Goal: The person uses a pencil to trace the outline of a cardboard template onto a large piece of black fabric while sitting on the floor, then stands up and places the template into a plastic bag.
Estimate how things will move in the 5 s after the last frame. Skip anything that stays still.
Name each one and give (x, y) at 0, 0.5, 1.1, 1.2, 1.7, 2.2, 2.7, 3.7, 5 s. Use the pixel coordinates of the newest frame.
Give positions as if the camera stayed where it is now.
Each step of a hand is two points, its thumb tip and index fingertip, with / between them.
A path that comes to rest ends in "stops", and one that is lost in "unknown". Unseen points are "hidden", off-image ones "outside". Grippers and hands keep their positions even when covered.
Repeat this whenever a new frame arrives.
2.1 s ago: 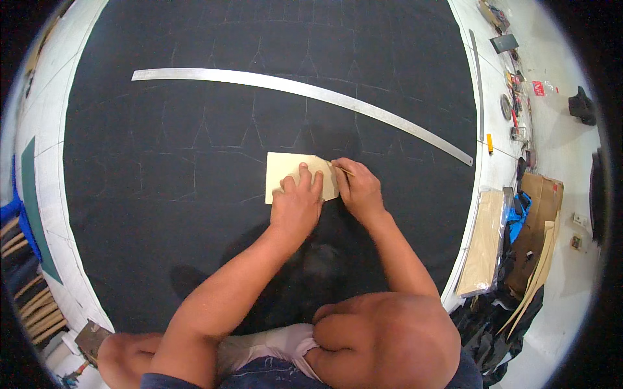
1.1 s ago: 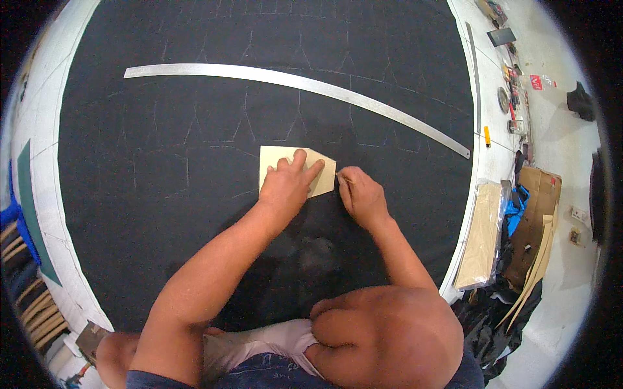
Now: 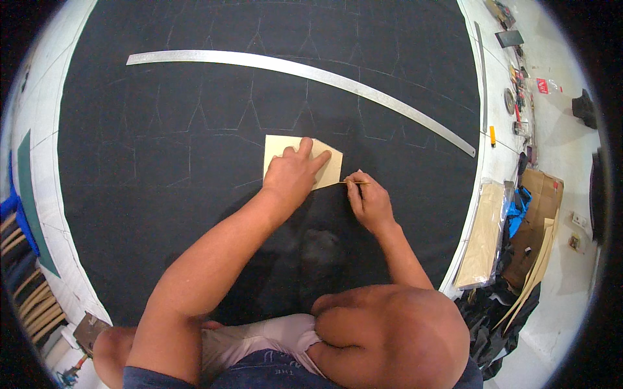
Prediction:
tan cardboard template: (302, 162) (302, 162) (302, 162) (302, 162) (402, 159) (411, 171) (411, 171) (371, 168) (365, 167)
thin yellow pencil: (355, 183) (332, 188) (354, 183) (355, 170) (410, 180) (423, 225) (423, 204) (394, 177) (408, 175)
left hand: (308, 176)/(325, 152) (308, 176)/(323, 152) (309, 175)/(324, 153) (308, 173)/(320, 153) (192, 130)/(192, 122) (201, 129)/(182, 117) (195, 136)/(177, 118) (329, 197)/(332, 171) (368, 222)/(363, 189)
right hand: (349, 184)/(351, 179) (328, 191)/(327, 185) (346, 184)/(345, 178) (348, 178)/(348, 170) (407, 173)/(409, 164) (416, 230)/(419, 225) (415, 205)/(420, 199) (379, 183)/(387, 170) (393, 176)/(400, 173)

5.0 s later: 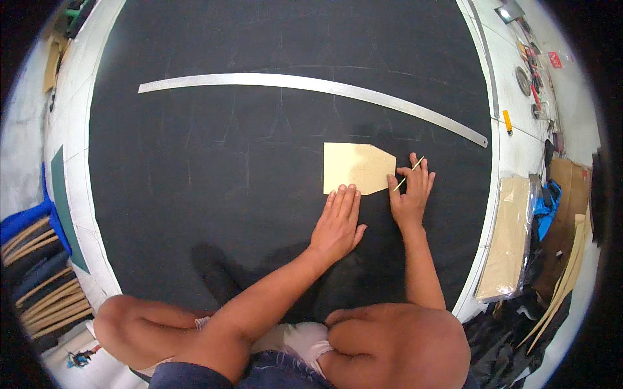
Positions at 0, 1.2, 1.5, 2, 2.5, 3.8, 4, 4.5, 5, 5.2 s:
thin yellow pencil: (409, 174) (410, 173) (409, 173) (410, 174) (411, 173) (411, 174) (410, 174) (409, 174) (340, 183) (336, 185)
right hand: (391, 177)/(400, 172) (392, 177)/(402, 171) (390, 176)/(400, 170) (390, 177)/(400, 171) (393, 177)/(402, 171) (392, 177)/(402, 171) (391, 177)/(402, 170) (391, 176)/(401, 171) (346, 184)/(340, 176) (336, 189)/(332, 184)

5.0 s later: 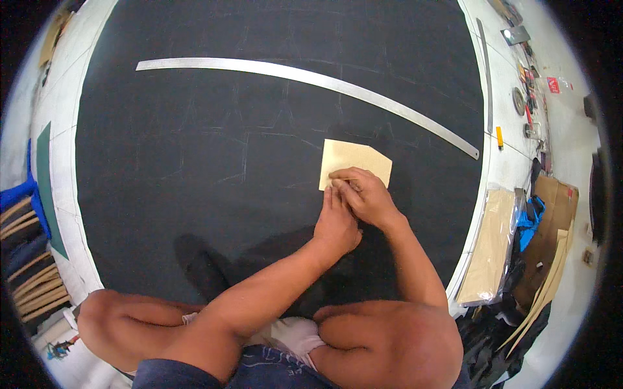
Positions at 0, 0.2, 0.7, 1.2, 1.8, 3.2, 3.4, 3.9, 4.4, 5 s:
thin yellow pencil: (337, 181) (333, 182) (328, 183) (333, 155) (342, 140) (379, 153) (393, 164) (399, 166) (400, 170) (396, 181)
left hand: (357, 230)/(358, 190) (356, 233)/(361, 192) (358, 234)/(360, 193) (362, 229)/(359, 190) (361, 225)/(356, 189) (358, 221)/(357, 180) (358, 220)/(357, 180) (356, 215)/(357, 181) (353, 207)/(355, 184) (348, 202)/(354, 186)
right hand: (342, 182)/(337, 174) (332, 186)/(328, 181) (328, 184)/(328, 178) (333, 153)/(334, 147) (334, 142)/(335, 137) (376, 156)/(376, 150) (387, 163)/(387, 158) (394, 166)/(394, 161) (395, 168)/(398, 164) (392, 181)/(394, 175)

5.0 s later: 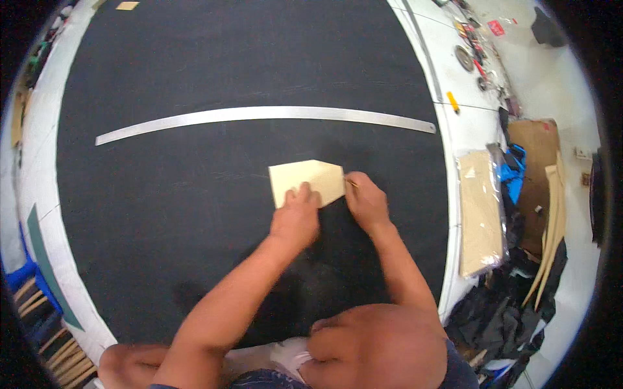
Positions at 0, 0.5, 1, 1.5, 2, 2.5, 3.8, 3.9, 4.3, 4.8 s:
tan cardboard template: (307, 184) (307, 184) (307, 184) (307, 184) (307, 184) (307, 184) (307, 184) (307, 186) (392, 165) (389, 162)
thin yellow pencil: (351, 183) (354, 194) (303, 218) (292, 217) (325, 210) (337, 208) (351, 192) (331, 192) (411, 176) (408, 245)
left hand: (310, 218)/(313, 200) (303, 206)/(314, 196) (300, 194)/(316, 193) (300, 194)/(315, 193) (303, 194)/(317, 193) (302, 192)/(317, 194) (301, 192)/(314, 190) (293, 184)/(308, 178) (167, 164)/(170, 156) (196, 165)/(184, 153)
right hand: (348, 185)/(348, 178) (349, 197)/(350, 191) (301, 220)/(301, 213) (289, 221)/(290, 214) (318, 213)/(318, 208) (330, 209)/(332, 204) (344, 195)/(342, 186) (333, 192)/(329, 181) (402, 172)/(407, 162) (401, 254)/(405, 241)

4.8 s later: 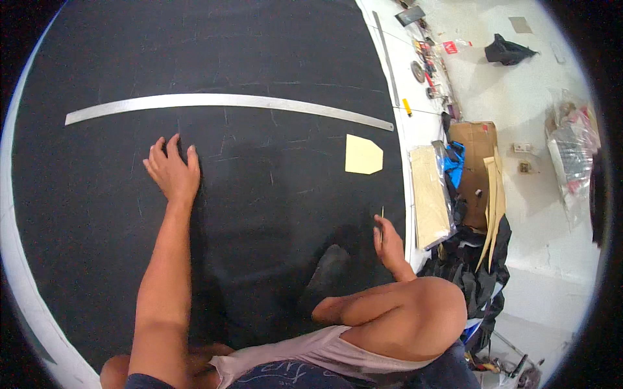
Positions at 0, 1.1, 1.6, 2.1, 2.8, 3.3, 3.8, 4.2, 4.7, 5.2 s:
tan cardboard template: (363, 155) (347, 162) stops
thin yellow pencil: (383, 222) (341, 183) (346, 181) (347, 182) (359, 176) (360, 176) (360, 176) (382, 177) (365, 176) (365, 176)
left hand: (190, 149)/(176, 136) (312, 181)/(311, 162) (317, 176)/(316, 155) stops
right hand: (377, 230)/(379, 218) (336, 182)/(335, 172) (338, 183)/(340, 172) (339, 183)/(341, 175) (350, 177)/(351, 170) (350, 177)/(352, 171) (351, 177)/(352, 170) (373, 174)/(374, 168) (356, 175)/(357, 169) (356, 176)/(357, 169)

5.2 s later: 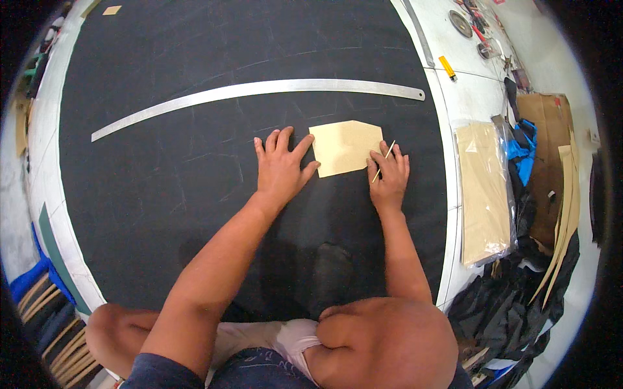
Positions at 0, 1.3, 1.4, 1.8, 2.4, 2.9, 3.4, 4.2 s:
thin yellow pencil: (384, 161) (392, 144) (389, 150) (330, 170) (327, 156) (323, 132) (334, 125) (369, 119)
left hand: (315, 164)/(310, 137) (366, 205)/(355, 170) (367, 205)/(358, 170) (370, 210)/(370, 177) (369, 212)/(371, 180) (368, 212)/(363, 180) (368, 208)/(359, 175) (368, 209)/(357, 167)
right hand: (370, 162)/(373, 153) (386, 151)/(384, 138) (380, 150)/(377, 138) (332, 173)/(328, 168) (328, 165)/(328, 157) (321, 135)/(320, 129) (325, 126)/(324, 122) (361, 120)/(360, 118)

